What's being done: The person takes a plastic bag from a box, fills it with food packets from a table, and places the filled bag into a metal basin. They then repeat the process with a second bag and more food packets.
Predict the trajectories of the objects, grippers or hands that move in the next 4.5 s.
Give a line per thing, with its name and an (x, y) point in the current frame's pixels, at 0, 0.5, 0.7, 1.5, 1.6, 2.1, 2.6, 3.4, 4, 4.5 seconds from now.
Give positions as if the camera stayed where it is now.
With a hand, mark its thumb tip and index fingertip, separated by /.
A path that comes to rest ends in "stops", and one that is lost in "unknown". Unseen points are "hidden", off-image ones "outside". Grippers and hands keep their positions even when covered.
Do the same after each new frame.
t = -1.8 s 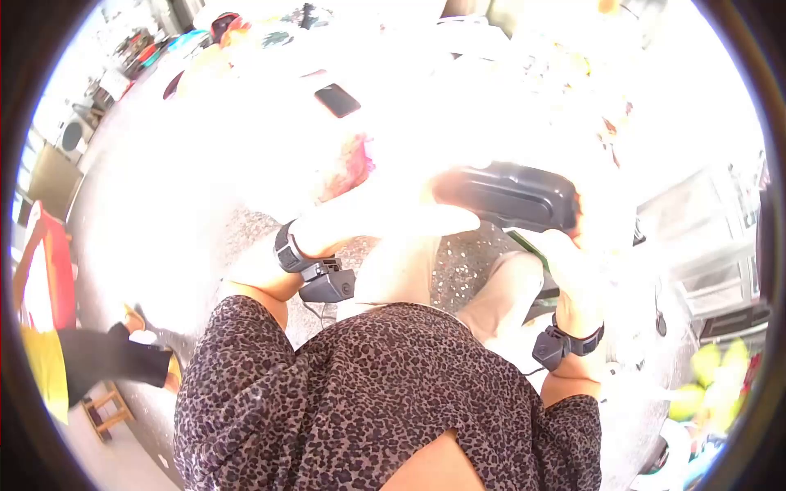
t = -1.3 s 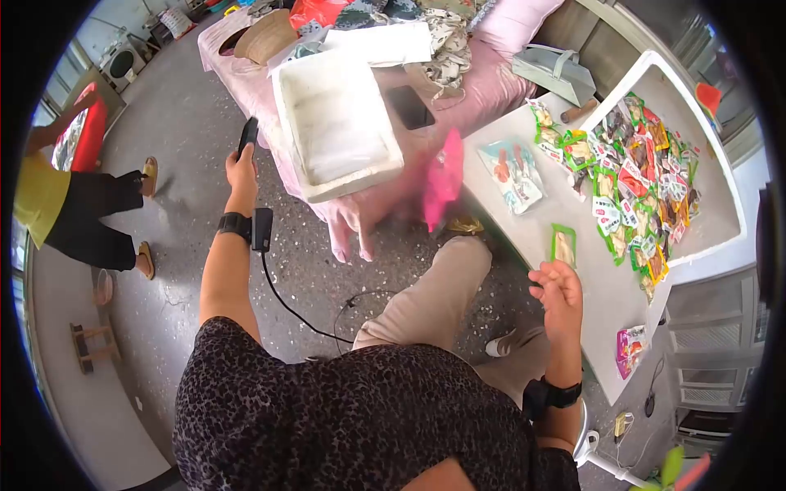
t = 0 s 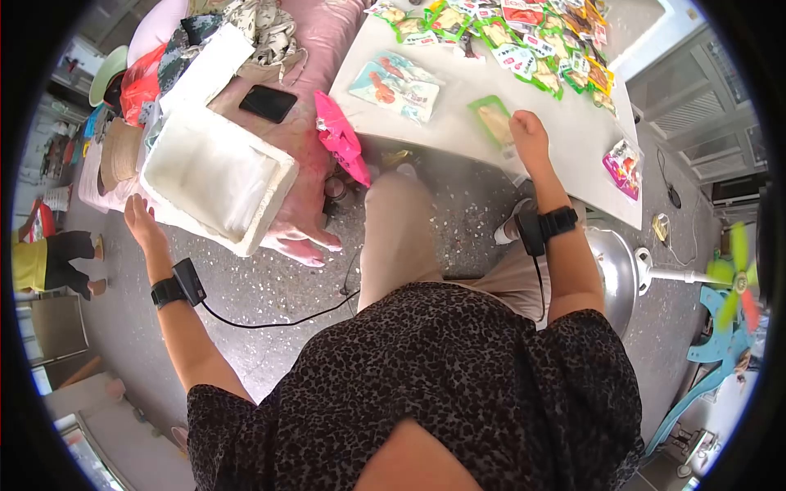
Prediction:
clear plastic zip bag: (495, 128) (496, 126) (504, 130) (523, 126) (524, 127) (537, 140) (546, 149) (546, 149) (536, 147) (531, 146)
green food packet: (494, 123) (487, 116) (493, 123) (505, 123) (505, 123) (514, 130) stops
green food packet: hidden hidden hidden hidden hidden (562, 96) (550, 163) (542, 225) (559, 200) (556, 223)
green food packet: (534, 70) (534, 70) (534, 70) (534, 70) (538, 66) (530, 87) stops
left hand: (135, 196)/(134, 196) (380, 171)/(374, 151) (480, 183)/(484, 159) (506, 185)/(513, 154) (507, 185)/(514, 153) (516, 186)/(524, 158) (537, 176)/(535, 168) (532, 210)/(532, 199) (527, 177)/(522, 166) (534, 191)/(536, 199)
right hand: (510, 121)/(514, 115) (497, 136)/(502, 125) (527, 135)/(531, 124) (534, 89)/(545, 73) (535, 92)/(543, 78) (568, 108)/(567, 108) (549, 183)/(540, 174) (563, 213)/(559, 205) (582, 201)/(578, 194) (573, 242)/(574, 220)

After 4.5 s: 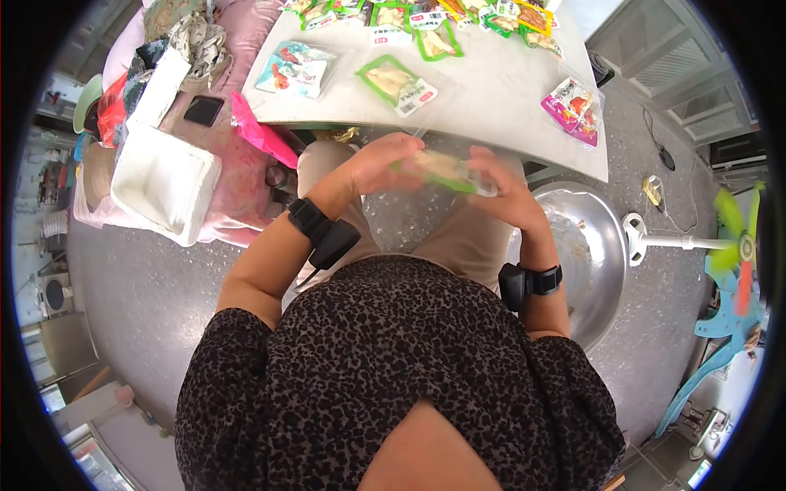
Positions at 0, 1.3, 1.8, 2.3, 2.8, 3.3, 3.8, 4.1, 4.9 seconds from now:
clear plastic zip bag: (400, 90) (399, 85) (399, 79) (407, 82) (411, 70) (398, 64) (393, 65) (398, 71) (383, 64)
green food packet: (447, 172) (491, 135) (477, 121) (447, 94) (414, 71) (406, 67) stops
green food packet: (435, 37) (435, 37) (435, 37) (435, 37) (435, 37) (430, 34) (445, 42) (448, 42) (446, 80)
left hand: (412, 139)/(423, 149) (432, 116)/(424, 112) (428, 103)/(424, 105) (444, 107)/(437, 108) (435, 107)/(430, 107) (427, 118)/(423, 113) (430, 122)/(423, 117) (430, 124)/(422, 120) (441, 81)/(417, 43)
right hand: (473, 192)/(469, 165) (513, 149)/(513, 135) (496, 128)/(494, 113) (459, 101)/(456, 90) (439, 102)/(438, 97) (428, 46)/(440, 34) (448, 64)/(457, 56) (451, 67)/(458, 47) (467, 77)/(466, 71)

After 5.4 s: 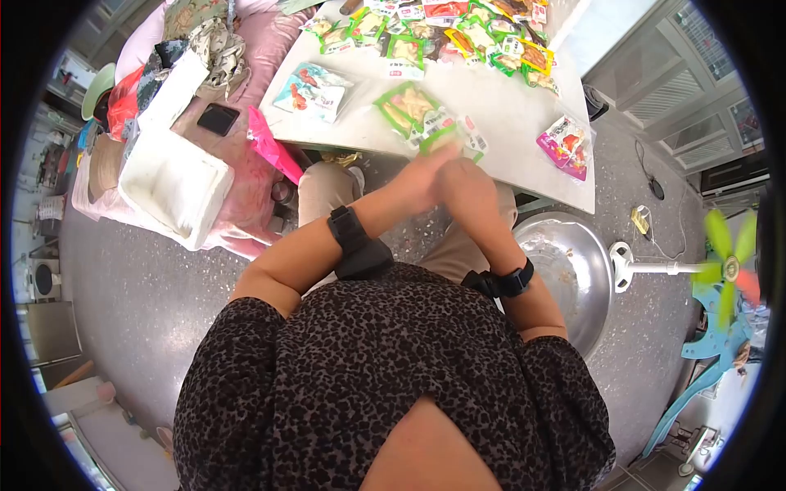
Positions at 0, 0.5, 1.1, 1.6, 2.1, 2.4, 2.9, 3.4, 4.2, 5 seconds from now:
clear plastic zip bag: (411, 113) (411, 113) (428, 119) (430, 117) (421, 120) (413, 120) (425, 125) (424, 148) (556, 276) (524, 267)
green food packet: (453, 140) (472, 194) (491, 172) (477, 158) (422, 116) (417, 114) (422, 114) (420, 157) (555, 275) hidden
left hand: (451, 149)/(468, 149) (455, 188)/(461, 182) (434, 151)/(428, 150) (448, 144)/(441, 142) (441, 152)/(434, 152) (438, 158)/(433, 150) (417, 157)/(428, 145) (419, 102)/(428, 108) (416, 177)/(420, 179) (367, 198)/(370, 197)
right hand: (445, 180)/(451, 176) (496, 191)/(490, 181) (508, 180)/(502, 173) (486, 164)/(482, 157) (454, 156)/(452, 155) (434, 151)/(430, 144) (478, 155)/(480, 149) (473, 139)/(476, 106) (569, 280)/(567, 281) (530, 280)/(530, 281)

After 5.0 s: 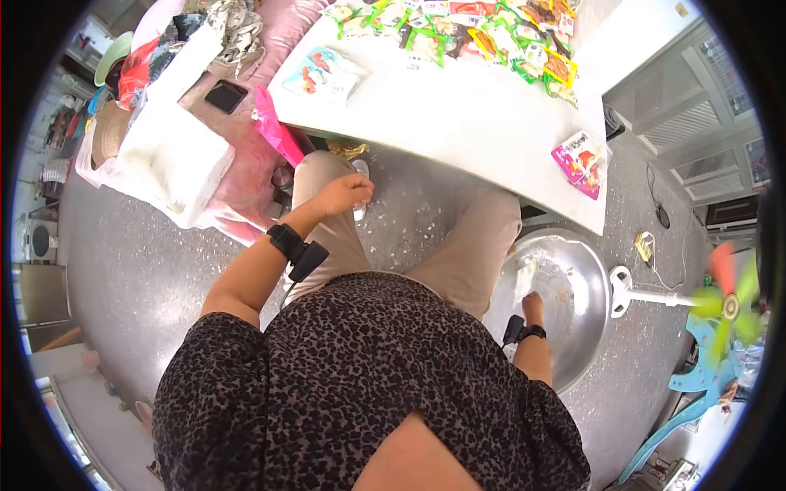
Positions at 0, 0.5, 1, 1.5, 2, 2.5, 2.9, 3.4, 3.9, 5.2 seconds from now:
clear plastic zip bag: hidden hidden (180, 163) (174, 163) (324, 154) (343, 159) (346, 170) (326, 132) (356, 85) (367, 90)
left hand: (369, 192)/(372, 192) (238, 145)/(239, 140) (193, 171)/(190, 169) (175, 143)/(179, 151) (348, 146)/(339, 150) (372, 159)/(362, 162) (372, 166)/(367, 169) (361, 159)/(358, 144) (372, 102)/(371, 100) (392, 117)/(389, 114)
right hand: (528, 296)/(528, 297) (519, 213)/(524, 207) (490, 203)/(493, 196) (491, 202)/(493, 195) (388, 163)/(386, 159) (394, 161)/(388, 156) (393, 165)/(388, 160) (375, 136)/(369, 140) (405, 86)/(409, 82) (390, 76)/(404, 57)

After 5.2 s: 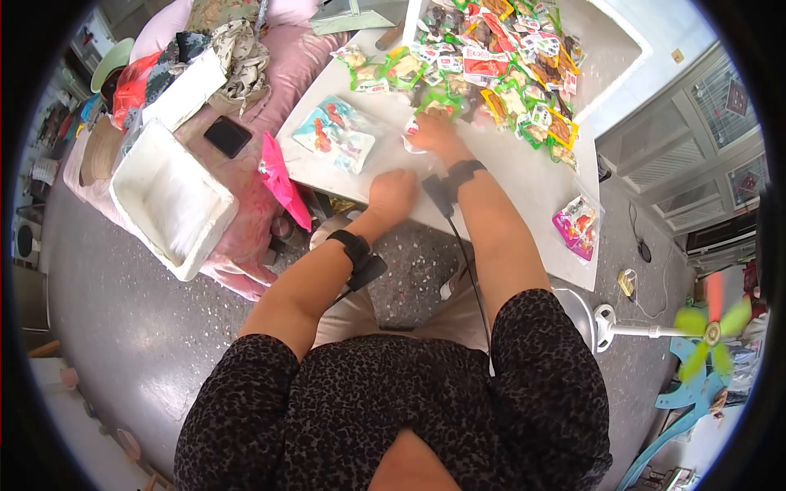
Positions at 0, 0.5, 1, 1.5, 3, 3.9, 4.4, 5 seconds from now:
clear plastic zip bag: (387, 157) (390, 154) (413, 164) (421, 168) (450, 194) (418, 171) stops
green food packet: (430, 118) (454, 127) (480, 188) (491, 197) (468, 201) (412, 168) stops
green food packet: hidden hidden (514, 113) (514, 113) (514, 113) (514, 113) (508, 96) (480, 213)
left hand: (411, 187)/(409, 184) (410, 184)/(407, 182) (433, 182)/(428, 183) (438, 188)/(434, 189) (474, 209)/(469, 206) (449, 210)/(447, 208) (451, 210)/(449, 207) (453, 191)/(452, 192)
right hand: (407, 139)/(421, 118) (465, 136)/(468, 132) (512, 198)/(507, 193) (521, 209)/(513, 199) (483, 219)/(479, 212) (507, 134)/(519, 128) (505, 113)/(509, 114) (482, 227)/(478, 214)

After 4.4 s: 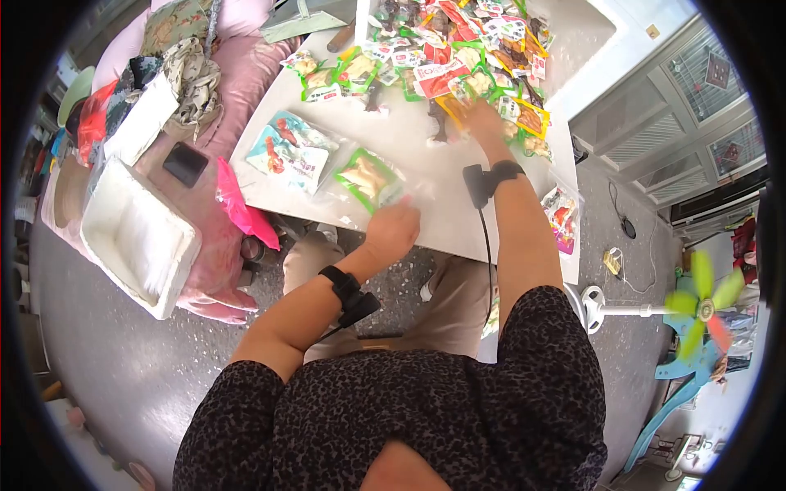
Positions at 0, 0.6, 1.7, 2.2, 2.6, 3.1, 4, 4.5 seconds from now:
clear plastic zip bag: (375, 182) (373, 189) (377, 198) (370, 203) (362, 204) (357, 196) stops
green food packet: (368, 179) (367, 186) (368, 194) (354, 191) hidden hidden hidden hidden
green food packet: (472, 88) (444, 228) (446, 227) (383, 215) (363, 210) (355, 197) (352, 192) (358, 198)
green food packet: (360, 70) (360, 70) (360, 70) (360, 70) (360, 70) (360, 70) (362, 64) (446, 170)
left hand: (415, 222)/(413, 220) (415, 203)/(415, 202) (414, 231)/(413, 226) (426, 231)/(421, 225) (425, 219)/(419, 219) (416, 229)/(415, 225) stops
right hand: (470, 107)/(475, 108) (450, 239)/(444, 226) (462, 225)/(461, 215) (417, 242)/(415, 235) (407, 240)/(404, 236) (414, 120)/(415, 116) (377, 67)/(379, 61) (468, 175)/(467, 166)

